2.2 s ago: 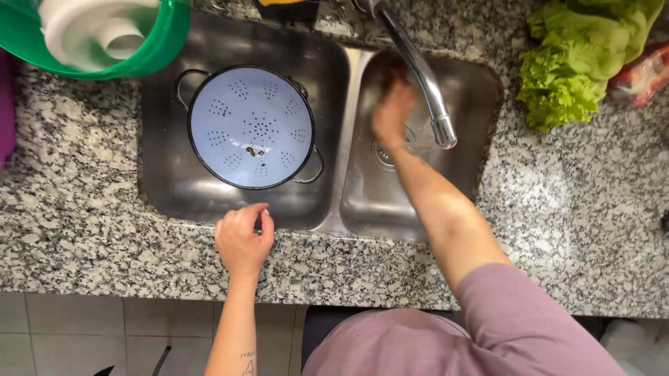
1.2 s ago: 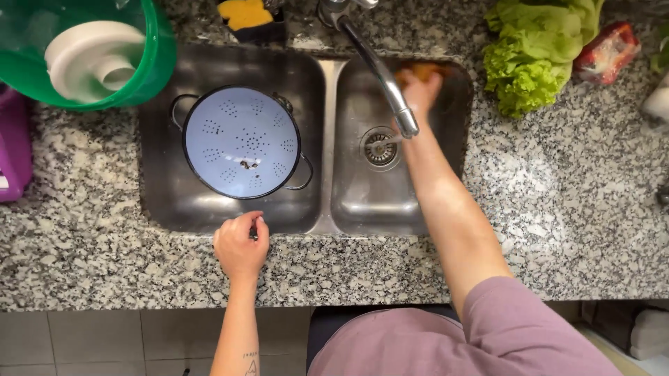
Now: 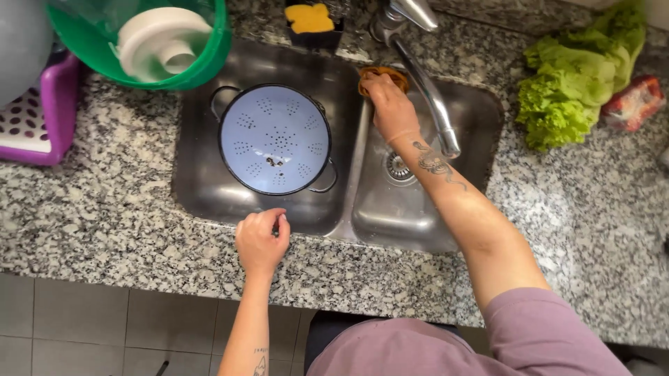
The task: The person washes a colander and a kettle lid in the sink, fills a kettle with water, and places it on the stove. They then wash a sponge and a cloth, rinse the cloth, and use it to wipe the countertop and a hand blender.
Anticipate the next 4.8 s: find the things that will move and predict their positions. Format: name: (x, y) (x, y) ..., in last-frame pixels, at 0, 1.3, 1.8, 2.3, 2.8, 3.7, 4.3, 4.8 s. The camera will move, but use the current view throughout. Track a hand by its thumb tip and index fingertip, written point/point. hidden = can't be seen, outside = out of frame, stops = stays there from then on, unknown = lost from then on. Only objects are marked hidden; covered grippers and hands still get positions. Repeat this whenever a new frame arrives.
orange cloth: (383, 80) (346, 225) (433, 197) (383, 115) (435, 201) (406, 208) (421, 153) (426, 178)
left hand: (281, 218)/(284, 217) (280, 218)/(282, 217) (285, 219)/(287, 218) (282, 214)/(285, 213) (286, 214)/(287, 214) (415, 172)/(407, 162) (425, 123)/(417, 131) (454, 152)/(441, 141)
right hand: (375, 90)/(364, 79) (352, 247)/(341, 237) (422, 217)/(420, 212) (376, 118)/(393, 110) (433, 198)/(436, 189) (403, 175)/(403, 173) (449, 107)/(437, 108) (448, 126)/(439, 132)

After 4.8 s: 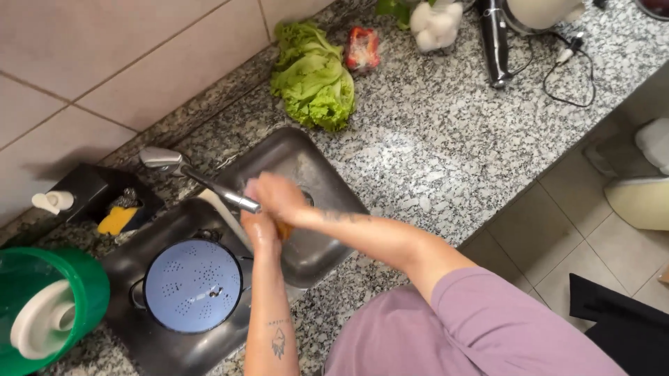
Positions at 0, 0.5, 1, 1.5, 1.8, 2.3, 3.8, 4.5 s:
orange cloth: (280, 225) (268, 205) (259, 228) (281, 209) (277, 209) (259, 212) (241, 211) (232, 201)
left hand: (279, 195)/(273, 192) (229, 202)/(246, 195) (238, 202)/(249, 206) (273, 210)/(279, 212) (263, 210)/(265, 208) (227, 216)/(235, 217) (214, 198)/(211, 196) (195, 183)/(193, 184)
right hand: (250, 192)/(257, 195) (252, 182)/(259, 185) (246, 205)/(261, 217) (274, 182)/(277, 177) (273, 196)/(282, 178) (277, 174)/(276, 173) (222, 197)/(223, 192) (196, 173)/(194, 174)

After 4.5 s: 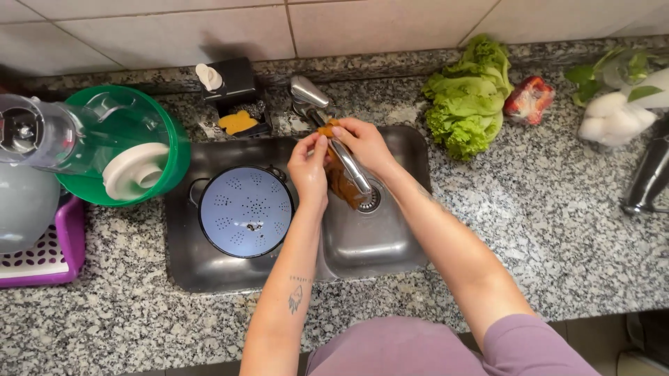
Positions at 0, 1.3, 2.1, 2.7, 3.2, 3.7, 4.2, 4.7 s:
orange cloth: (342, 169) (384, 192) (343, 196) (368, 218) (357, 203) (349, 196) (374, 201) (343, 200)
left hand: (323, 135)/(318, 133) (395, 218)/(382, 180) (332, 199)/(318, 184) (359, 193)/(361, 195) (361, 216)/(359, 220) (363, 208)/(352, 199) (358, 206)/(357, 184) (331, 192)/(338, 185)
right hand: (331, 128)/(328, 127) (383, 191)/(395, 173) (340, 196)/(341, 194) (357, 236)/(355, 221) (358, 197)/(356, 194) (361, 190)/(356, 176) (396, 172)/(390, 179) (370, 186)/(365, 187)

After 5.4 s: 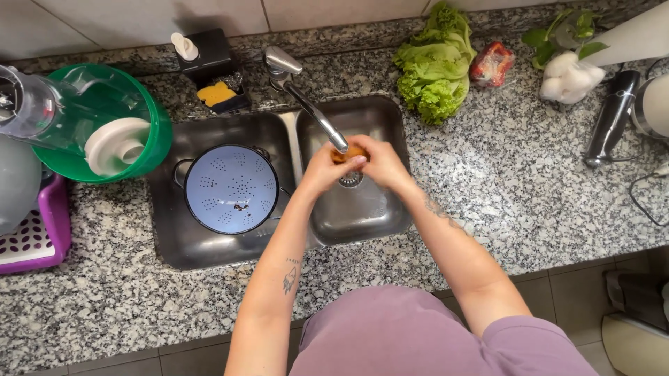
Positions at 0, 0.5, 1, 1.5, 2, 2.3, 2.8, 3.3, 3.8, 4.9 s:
orange cloth: (349, 155) (387, 142) (346, 169) (351, 158) (384, 145) (373, 139) (359, 159) (359, 162) (368, 167) (377, 215)
left hand: (367, 162)/(354, 145) (343, 152)/(342, 149) (349, 167)/(339, 158) (339, 147)/(339, 146) (361, 174)/(352, 143) (363, 161)/(360, 145) (324, 147)/(329, 142) (284, 105)/(299, 54) (374, 197)/(366, 163) (327, 218)/(350, 210)
right hand: (349, 166)/(348, 139) (447, 84)/(433, 94) (358, 138)/(354, 147) (360, 167)/(359, 133) (391, 95)/(380, 106) (388, 99)/(380, 106) (367, 143)/(387, 117) (356, 146)/(366, 154) (382, 171)/(388, 172) (359, 217)/(357, 204)

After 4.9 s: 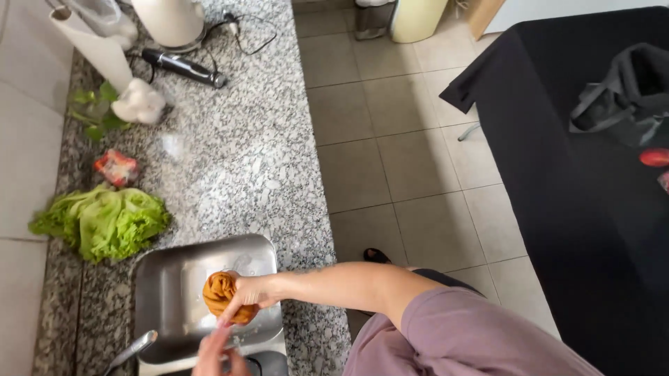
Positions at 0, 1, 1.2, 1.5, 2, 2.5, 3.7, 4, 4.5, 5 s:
orange cloth: (227, 297) (212, 322) (221, 314) hidden hidden hidden (250, 339) (364, 250) (417, 158) (451, 182)
left hand: (228, 349)/(217, 328) (245, 315)/(237, 334) (227, 340)/(205, 330) (237, 361)/(231, 347) (196, 329)/(208, 333) (170, 353)/(174, 350) (221, 372)/(210, 344) (389, 275)/(341, 251) (408, 149)/(404, 155) (415, 174)/(422, 175)
right hand: (220, 321)/(216, 317) (214, 323)/(229, 314) (243, 319)/(237, 319) outside/(259, 374) (184, 332)/(205, 326) (153, 326)/(154, 322) (270, 295)/(264, 302) (370, 251)/(341, 228) (467, 138)/(463, 132) (442, 133)/(443, 128)

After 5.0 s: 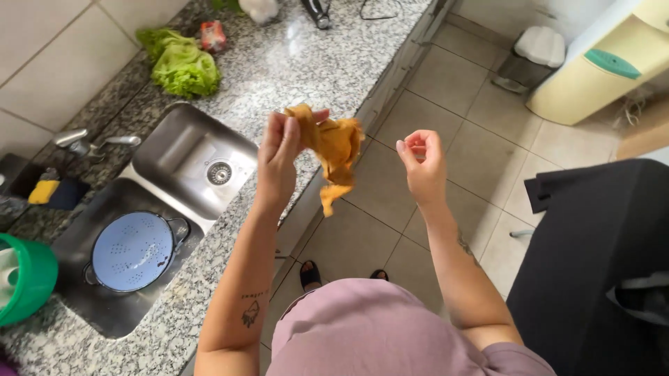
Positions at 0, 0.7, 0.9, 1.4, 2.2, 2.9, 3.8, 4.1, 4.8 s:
orange cloth: (330, 151) (358, 148) (378, 164) (431, 163) (421, 49) outside outside outside outside
black hand blender: (316, 12) (316, 12) (316, 12) (316, 12) (316, 12) (316, 12) outside outside outside
left hand: (298, 116)/(312, 129) (285, 125)/(289, 110) (344, 150)/(335, 126) (384, 167)/(380, 152) (449, 54)/(457, 39) (327, 7)/(334, 5) outside outside outside
right hand: (394, 143)/(401, 142) (478, 124)/(446, 107) (427, 163)/(430, 154) (478, 167)/(480, 156) (442, 55)/(431, 49) outside outside outside outside

